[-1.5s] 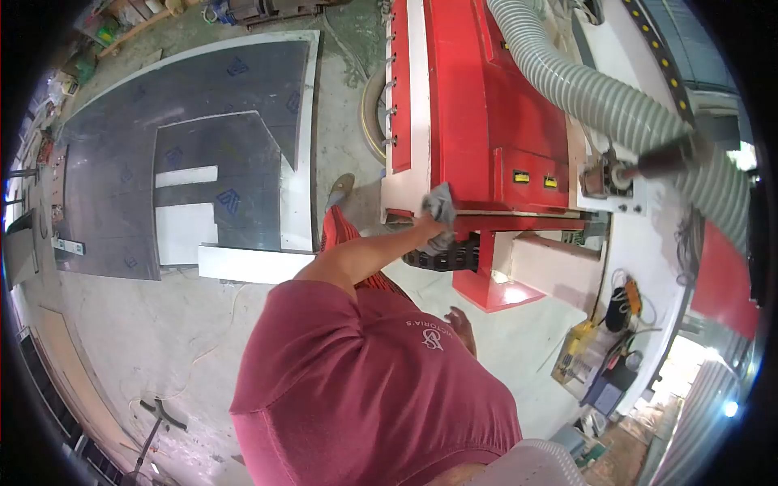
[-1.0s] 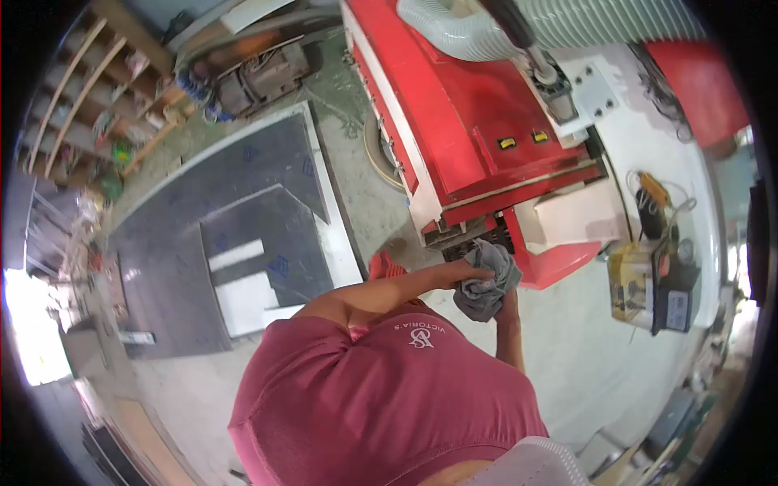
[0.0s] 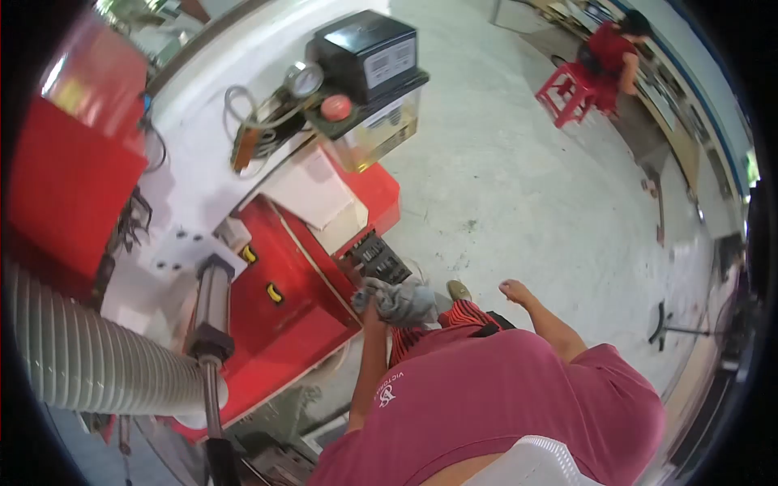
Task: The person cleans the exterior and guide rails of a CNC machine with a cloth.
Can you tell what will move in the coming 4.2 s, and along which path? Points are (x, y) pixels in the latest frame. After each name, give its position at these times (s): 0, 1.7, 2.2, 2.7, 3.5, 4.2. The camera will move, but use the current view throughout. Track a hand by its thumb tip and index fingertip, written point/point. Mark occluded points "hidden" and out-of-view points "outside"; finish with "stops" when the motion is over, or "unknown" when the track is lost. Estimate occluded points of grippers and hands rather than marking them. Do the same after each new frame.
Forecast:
light blue-grey cleaning cloth: (399, 301) (510, 85) (405, 45) (324, 31) (178, 116) (172, 96)
left hand: (377, 294)/(380, 289) (428, 173)/(423, 169) (368, 112)/(367, 119) (351, 74)/(351, 81) (294, 105)/(297, 112) (185, 147)/(184, 158)
right hand: (498, 286)/(500, 286) (519, 71)/(514, 76) (448, 42)/(451, 49) (316, 27)/(316, 32) (179, 122)/(167, 125) (176, 97)/(171, 94)

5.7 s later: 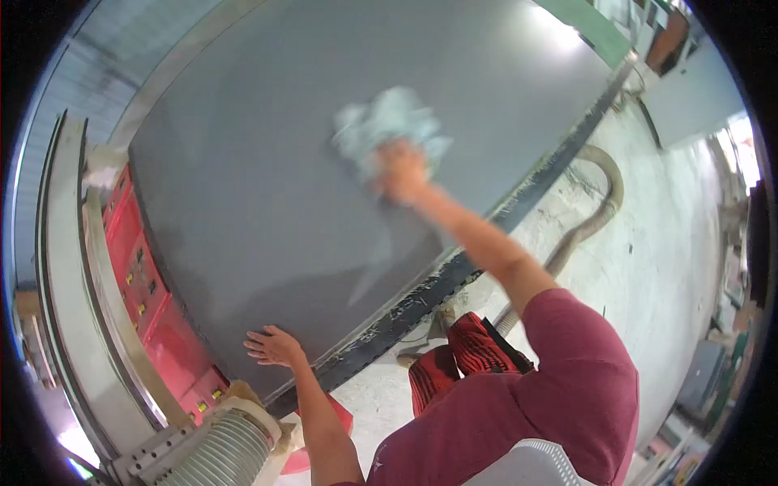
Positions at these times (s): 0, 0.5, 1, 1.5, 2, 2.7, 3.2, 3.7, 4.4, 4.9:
light blue-grey cleaning cloth: (389, 134) (527, 137) (422, 178) (565, 63) (428, 117) (492, 23) outside (431, 14) (407, 32) outside
left hand: (265, 329)/(248, 334) (266, 326)/(249, 325) (375, 229)/(353, 222) unknown
right hand: (381, 181)/(386, 149) (500, 166)/(510, 143) (425, 230)/(415, 202) (559, 85)/(563, 70) (459, 149)/(437, 133) (504, 43)/(496, 29) (513, 4)/outside (456, 29)/(440, 18) (436, 45)/(418, 38) outside

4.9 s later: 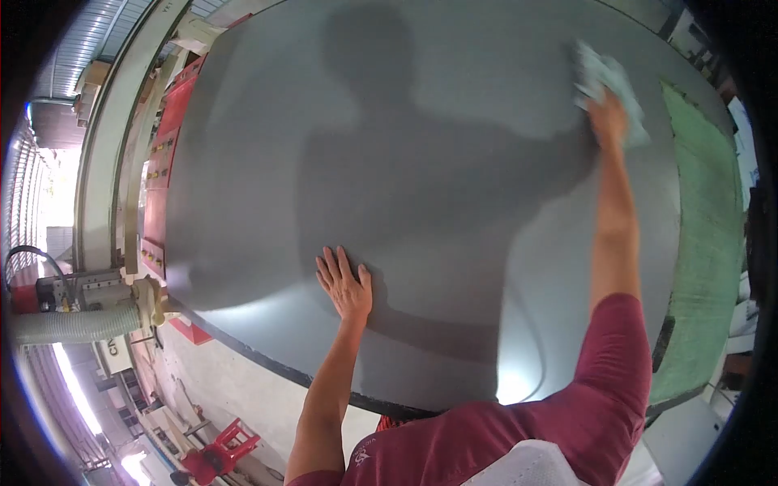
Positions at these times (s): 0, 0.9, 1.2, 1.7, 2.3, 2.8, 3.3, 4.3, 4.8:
light blue-grey cleaning cloth: (608, 92) (474, 222) (434, 291) (234, 343) (228, 310) (205, 280) (174, 315) (185, 356) (178, 346)
left hand: (360, 267)/(338, 248) (370, 280)/(350, 266) (367, 358)/(349, 336) (307, 456)/(305, 453) (334, 461)/(341, 459) (247, 439)/(253, 438) (236, 419)/(243, 419) (250, 439)/(255, 438) (219, 426)/(224, 425)
right hand: (592, 105)/(607, 92) (456, 240)/(466, 216) (415, 310)/(424, 283) (245, 360)/(239, 342) (231, 321)/(223, 304) (205, 290)/(205, 272) (177, 322)/(170, 310) (188, 361)/(184, 351) (178, 351)/(176, 341)

